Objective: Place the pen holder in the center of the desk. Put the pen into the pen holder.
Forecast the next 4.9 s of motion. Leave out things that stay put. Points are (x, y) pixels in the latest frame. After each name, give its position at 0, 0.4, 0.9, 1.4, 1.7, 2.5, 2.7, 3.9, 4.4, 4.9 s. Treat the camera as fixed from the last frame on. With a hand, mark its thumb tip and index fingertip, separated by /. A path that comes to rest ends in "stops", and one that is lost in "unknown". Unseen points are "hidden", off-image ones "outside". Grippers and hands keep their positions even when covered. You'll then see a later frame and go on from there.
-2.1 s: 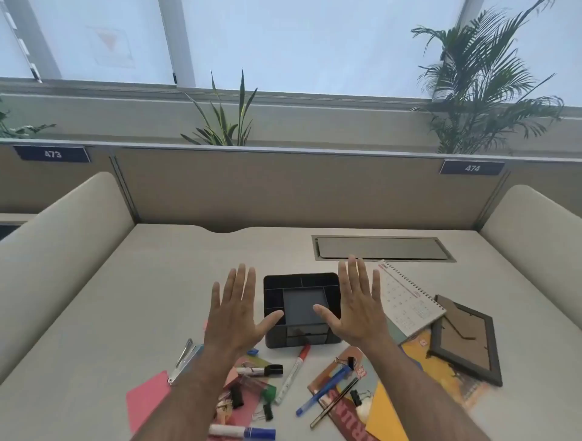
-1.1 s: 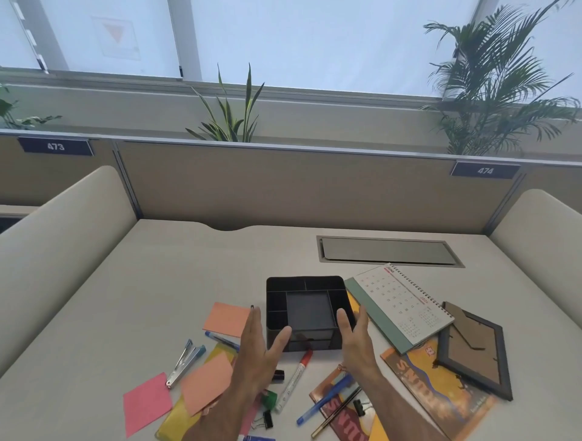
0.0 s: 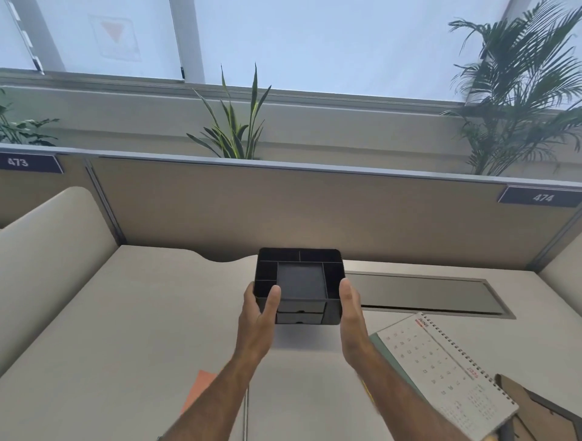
black pen holder: (299, 286) (296, 274) stops
thin black and silver pen: (246, 414) (246, 414) (246, 414) (246, 414) (246, 421) (277, 387) (299, 363) (332, 274) (329, 282) (329, 282)
blue ballpoint pen: outside outside outside outside outside outside outside outside (277, 375) (306, 336)
left hand: (276, 285)/(264, 278) (274, 270)/(268, 267) (278, 270)/(269, 266) (271, 318)/(262, 306) (250, 393)/(263, 391) (261, 403)/(262, 397) (290, 367)/(287, 367) (264, 440)/(267, 436) (284, 343)/(284, 344) (296, 322)/(290, 316)
right hand: (344, 280)/(340, 275) (330, 269)/(328, 270) (326, 268)/(329, 269) (337, 289)/(346, 286) (334, 323)/(341, 316) (315, 358)/(329, 345) (302, 350)/(307, 345) (333, 269)/(333, 280) (304, 295)/(304, 293) (301, 334)/(299, 325)

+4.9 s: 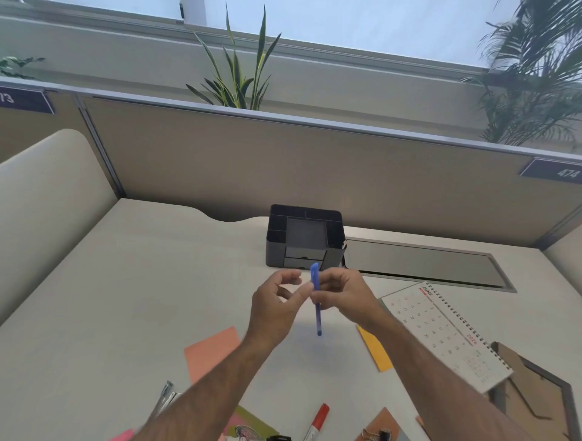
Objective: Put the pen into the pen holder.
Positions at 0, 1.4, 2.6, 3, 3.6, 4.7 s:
blue ballpoint pen: (316, 296) hidden (339, 246) stops
blue ballpoint pen: hidden hidden (338, 276) hidden hidden (328, 228)

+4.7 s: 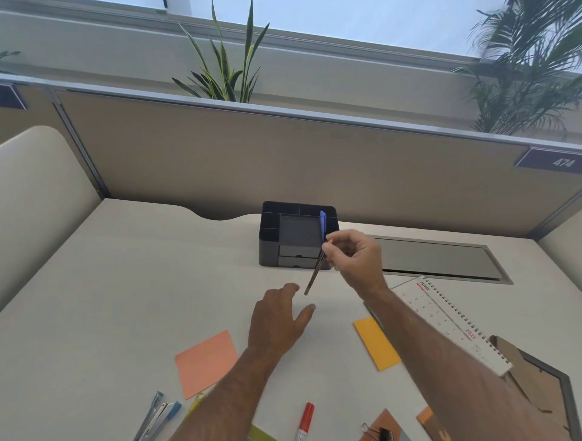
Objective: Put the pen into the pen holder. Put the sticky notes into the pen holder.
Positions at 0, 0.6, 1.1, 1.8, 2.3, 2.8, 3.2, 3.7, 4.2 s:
black and gold pen: (316, 268) (333, 234) (337, 243) (328, 243) stops
yellow sticky note pad: (377, 344) (377, 344) (377, 344) (377, 344) (377, 345) (323, 310) (316, 271) (317, 194) (320, 213)
left hand: (312, 302)/(297, 283) (307, 335)/(290, 312) (308, 335)/(290, 310) (308, 335)/(290, 310) (308, 335)/(290, 310) (304, 322)/(296, 309) (295, 274)/(296, 270) (292, 193)/(304, 194) (299, 208)/(306, 207)
right hand: (326, 245)/(326, 241) (335, 225)/(336, 225) (329, 239)/(329, 239) (335, 295)/(338, 283) (378, 349)/(362, 321) (331, 304)/(340, 297) (333, 297)/(341, 292) (331, 319)/(336, 307) (332, 319)/(337, 307)

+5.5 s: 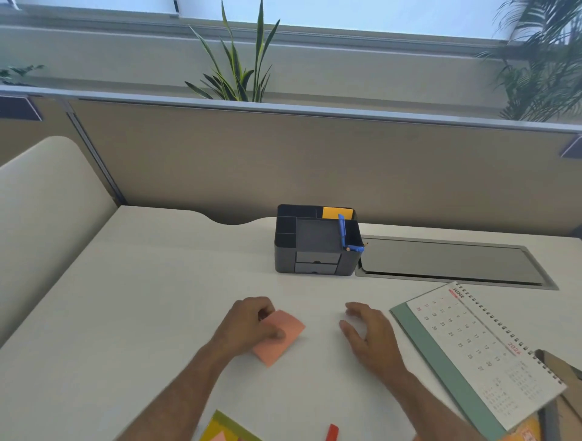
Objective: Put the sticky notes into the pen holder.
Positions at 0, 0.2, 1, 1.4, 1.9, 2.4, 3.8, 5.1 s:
salmon sticky note pad: (278, 336) (304, 324) (340, 205) (335, 208) (337, 212) stops
salmon sticky note pad: (218, 436) (218, 436) (218, 436) (218, 436) (218, 436) (218, 436) (308, 276) (337, 214)
left hand: (283, 336)/(270, 325) (313, 324)/(301, 315) (299, 326)/(285, 297) (299, 326)/(285, 297) (298, 324)/(285, 291) (274, 341)/(269, 305) (308, 270)/(304, 266) (322, 212)/(325, 205)
right hand: (343, 324)/(346, 308) (315, 312)/(313, 294) (349, 199)/(342, 192) (348, 201)/(336, 193) (314, 240)/(311, 234) outside/(228, 428) (327, 286)/(337, 274) (337, 334)/(342, 312)

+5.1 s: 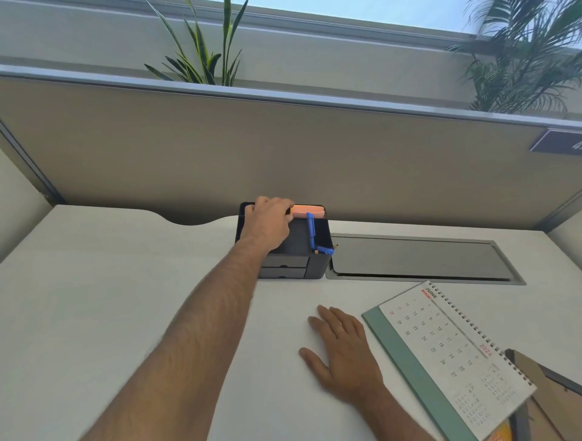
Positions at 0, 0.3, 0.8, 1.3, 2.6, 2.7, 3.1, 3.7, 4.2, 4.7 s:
pink sticky note pad: outside outside outside outside (294, 310) (303, 277) (312, 198) (305, 211) hidden hidden
left hand: (288, 211)/(292, 203) (250, 242)/(246, 232) (100, 414)/(81, 411) outside (273, 306)/(267, 294) (281, 319)/(269, 297) (293, 345)/(277, 308) (293, 345)/(276, 314) (291, 346)/(275, 313) (287, 378)/(271, 333)
right hand: (305, 347)/(311, 321) (304, 346)/(311, 309) (298, 381)/(316, 334) (298, 383)/(316, 339) (298, 293)/(291, 289) (318, 266)/(306, 263) (331, 188)/(318, 186) (325, 212)/(309, 205) (333, 235)/(321, 226) (382, 417)/(385, 408)

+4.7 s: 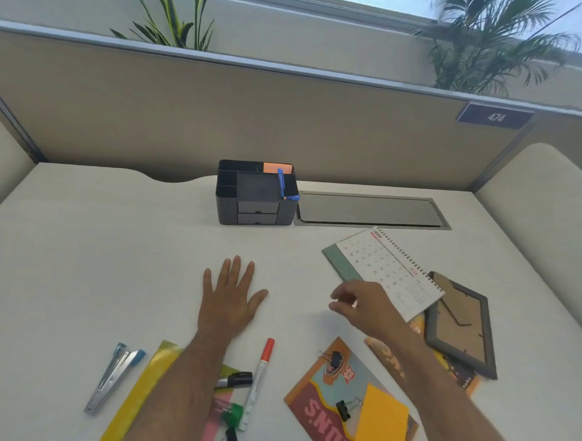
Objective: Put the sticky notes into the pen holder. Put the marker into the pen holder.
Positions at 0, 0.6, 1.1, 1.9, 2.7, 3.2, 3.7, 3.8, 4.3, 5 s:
yellow sticky note pad: (382, 416) (382, 433) (375, 371) (278, 215) (279, 153) (283, 166) (270, 168) stops
white marker with red cap: (256, 384) (256, 384) (256, 384) (256, 384) (256, 384) (256, 384) (256, 384) (256, 384) (256, 384) (265, 335)
left hand: (261, 289)/(249, 262) (260, 303)/(247, 273) (260, 301)/(246, 274) (259, 205)/(264, 201) (265, 144)/(274, 146) (269, 160)/(273, 159) (260, 173)/(257, 173) (257, 180)/(248, 184) (263, 280)/(249, 276) (272, 301)/(258, 307)
right hand: (331, 305)/(333, 300) (375, 434)/(375, 378) (380, 357)/(385, 347) (292, 255)/(301, 245) (291, 275)/(298, 262) (291, 274)/(298, 261) (291, 274)/(297, 260) (290, 274)/(297, 261) (290, 273)/(298, 260) (292, 276)/(299, 256)

